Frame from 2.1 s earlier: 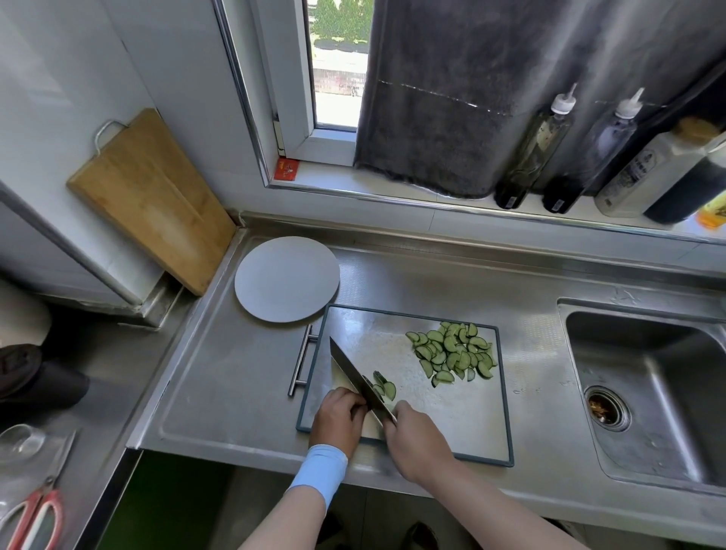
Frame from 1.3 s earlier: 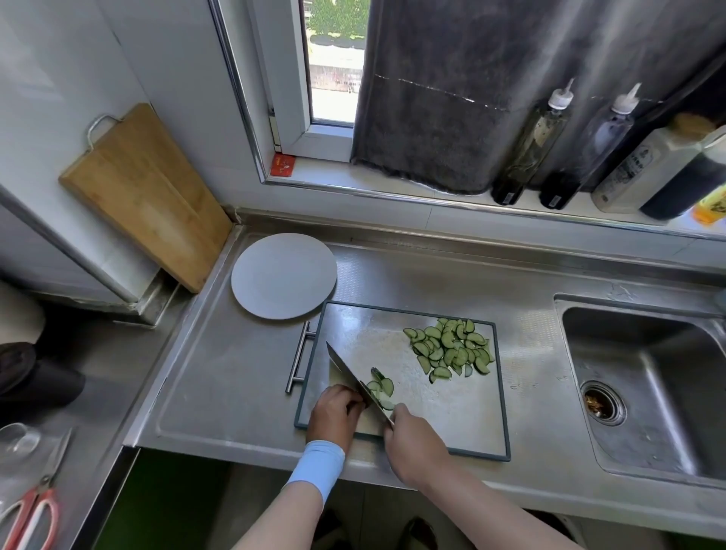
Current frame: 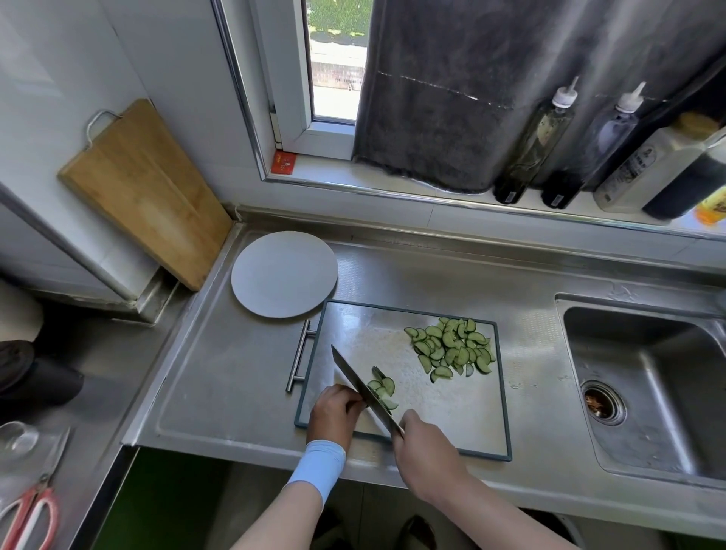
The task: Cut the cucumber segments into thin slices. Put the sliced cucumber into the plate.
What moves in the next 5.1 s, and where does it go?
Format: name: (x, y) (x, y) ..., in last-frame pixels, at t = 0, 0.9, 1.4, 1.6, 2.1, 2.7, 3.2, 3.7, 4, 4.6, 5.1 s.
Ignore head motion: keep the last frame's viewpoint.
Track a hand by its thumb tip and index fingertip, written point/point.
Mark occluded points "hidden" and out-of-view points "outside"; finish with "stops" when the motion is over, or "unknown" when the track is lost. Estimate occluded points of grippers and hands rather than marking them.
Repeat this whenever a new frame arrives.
steel cleaver: (370, 395) (376, 369) (424, 370) (395, 355) (435, 387) (436, 381) (422, 375) (432, 379) (437, 368) (532, 347) (521, 359)
bunch of cucumber slices: (382, 388) (404, 370) (417, 358) (426, 358) (418, 351) (387, 349) stops
left hand: (365, 405)/(364, 403) (371, 397)/(370, 396) (388, 356)/(397, 339) (421, 383)/(438, 361) (402, 359)/(411, 338) (386, 374)/(398, 371) (377, 381)/(384, 380) (398, 371)/(410, 367) (358, 321)/(373, 321) (482, 350)/(487, 322) (477, 366)/(482, 348)
right hand: (396, 428)/(400, 437) (394, 396)/(401, 407) (433, 385)/(440, 373) (437, 385)/(439, 374) (459, 398)/(454, 388) (471, 390)/(461, 388) (466, 385)/(456, 385) (473, 386)/(459, 377) (480, 380)/(474, 376) (553, 379)/(545, 391) (543, 395)/(539, 408)

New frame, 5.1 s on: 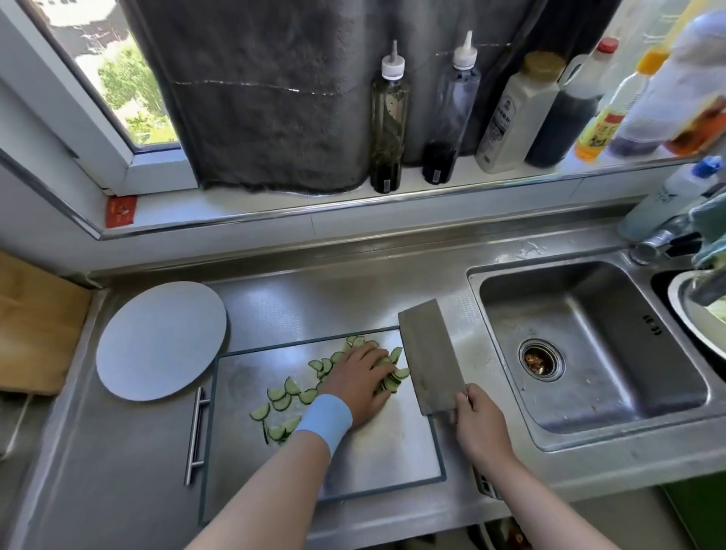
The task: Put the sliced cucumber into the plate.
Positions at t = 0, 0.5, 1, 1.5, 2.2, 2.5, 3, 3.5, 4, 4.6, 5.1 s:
steel cleaver: (433, 365) (444, 364) (427, 382) (389, 399) (316, 390) (211, 365) (179, 338) (170, 330) (166, 332) (202, 331) (382, 390)
bunch of cucumber slices: (370, 366) (369, 366) (366, 370) (359, 375) (291, 362) (197, 331) (175, 343) (179, 344) (171, 340) stops
bunch of cucumber slices: (286, 397) (286, 397) (286, 397) (286, 397) (286, 397) (286, 397) (286, 397) (286, 397) (286, 397) (286, 397) (314, 407)
left hand: (390, 387)/(394, 362) (404, 387)/(407, 357) (381, 371)/(377, 342) (379, 378)/(359, 332) (312, 366)/(283, 320) (210, 329)/(194, 295) (166, 328)/(172, 311) (150, 340)/(150, 314) (147, 335)/(153, 307) (165, 349)/(168, 323) (328, 411)/(313, 358)
right hand: (462, 399)/(460, 415) (470, 398)/(465, 416) (450, 415)/(447, 433) (406, 424)/(409, 443) (340, 414)/(338, 422) (234, 382)/(224, 387) (208, 359)/(199, 364) (202, 348)/(192, 355) (195, 349)/(187, 358) (232, 347)/(221, 364) (410, 424)/(404, 439)

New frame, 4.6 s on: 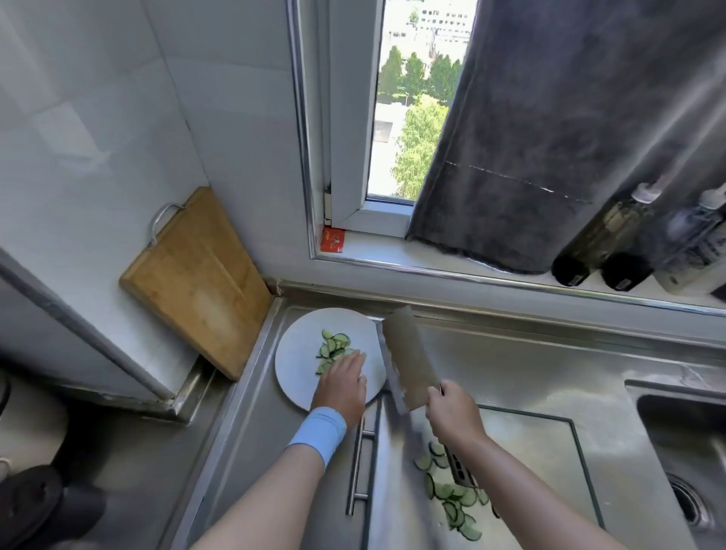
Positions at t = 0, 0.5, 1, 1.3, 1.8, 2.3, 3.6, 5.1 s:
steel cleaver: (411, 367) (562, 482) (533, 495) (509, 493) (498, 465) (393, 370) (383, 346) (453, 473)
bunch of cucumber slices: (451, 481) (485, 476) (486, 476) (475, 476) (473, 448) (375, 357) (327, 348) (318, 356)
small bunch of cucumber slices: (461, 519) (461, 519) (461, 519) (461, 519) (461, 519) (461, 519) (461, 519) (430, 465)
left hand: (362, 372)/(363, 348) (503, 485)/(485, 424) (522, 502)/(491, 433) (514, 498)/(492, 437) (502, 452)/(485, 405) (390, 354)/(383, 324) (344, 356)/(343, 335) (456, 470)/(437, 426)
right hand: (435, 391)/(428, 405) (596, 531)/(592, 547) (551, 540)/outside (518, 533)/outside (511, 510)/(514, 518) (403, 399)/(397, 405) (403, 370)/(396, 381) (467, 520)/(464, 542)

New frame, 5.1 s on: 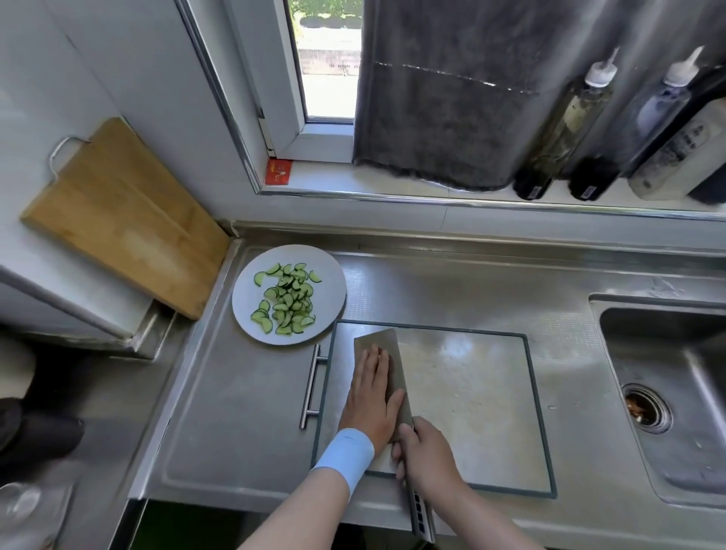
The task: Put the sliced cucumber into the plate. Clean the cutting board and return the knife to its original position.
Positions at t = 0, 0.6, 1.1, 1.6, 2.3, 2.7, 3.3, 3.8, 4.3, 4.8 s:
steel cleaver: (396, 388) (318, 287) (312, 275) (341, 280) (548, 422) (450, 398) (355, 384) (462, 384) outside outside
small bunch of cucumber slices: (378, 383) (297, 287) (291, 300) stops
left hand: (398, 385)/(383, 348) (301, 276)/(299, 254) (280, 292)/(282, 269) (294, 294)/(299, 270) (384, 390)/(361, 353) (378, 381)/(358, 344) (334, 363)/(324, 332) (406, 357)/(423, 333) outside outside
right hand: (406, 427)/(401, 446) (333, 308)/(326, 320) (331, 295)/(325, 307) (365, 298)/(357, 313) (559, 466)/(560, 479) (459, 431)/(454, 431) (356, 419)/(351, 422) (465, 426)/(467, 434) outside outside

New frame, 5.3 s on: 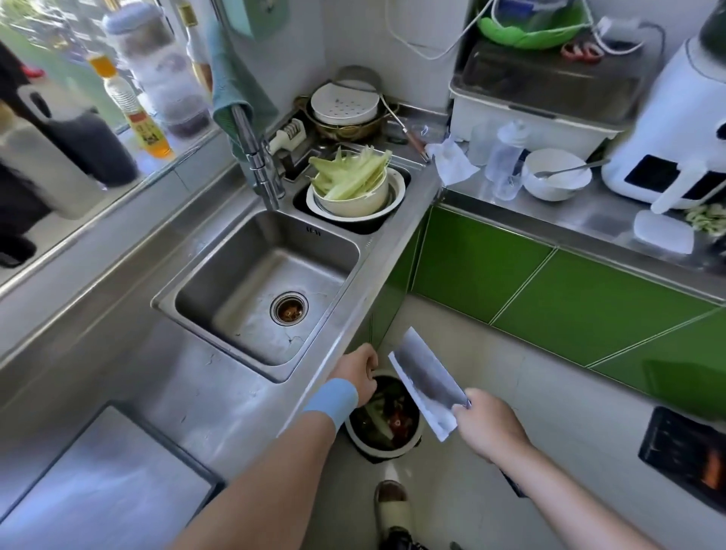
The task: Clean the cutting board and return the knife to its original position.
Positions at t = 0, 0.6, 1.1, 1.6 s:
steel cleaver: (431, 388) (371, 362) (114, 462) outside
left hand: (367, 378)/(377, 366) (304, 350)/(316, 325) (73, 528)/(78, 495) outside
right hand: (467, 408)/(474, 414) (412, 373)/(420, 382) (150, 473)/(130, 462) outside

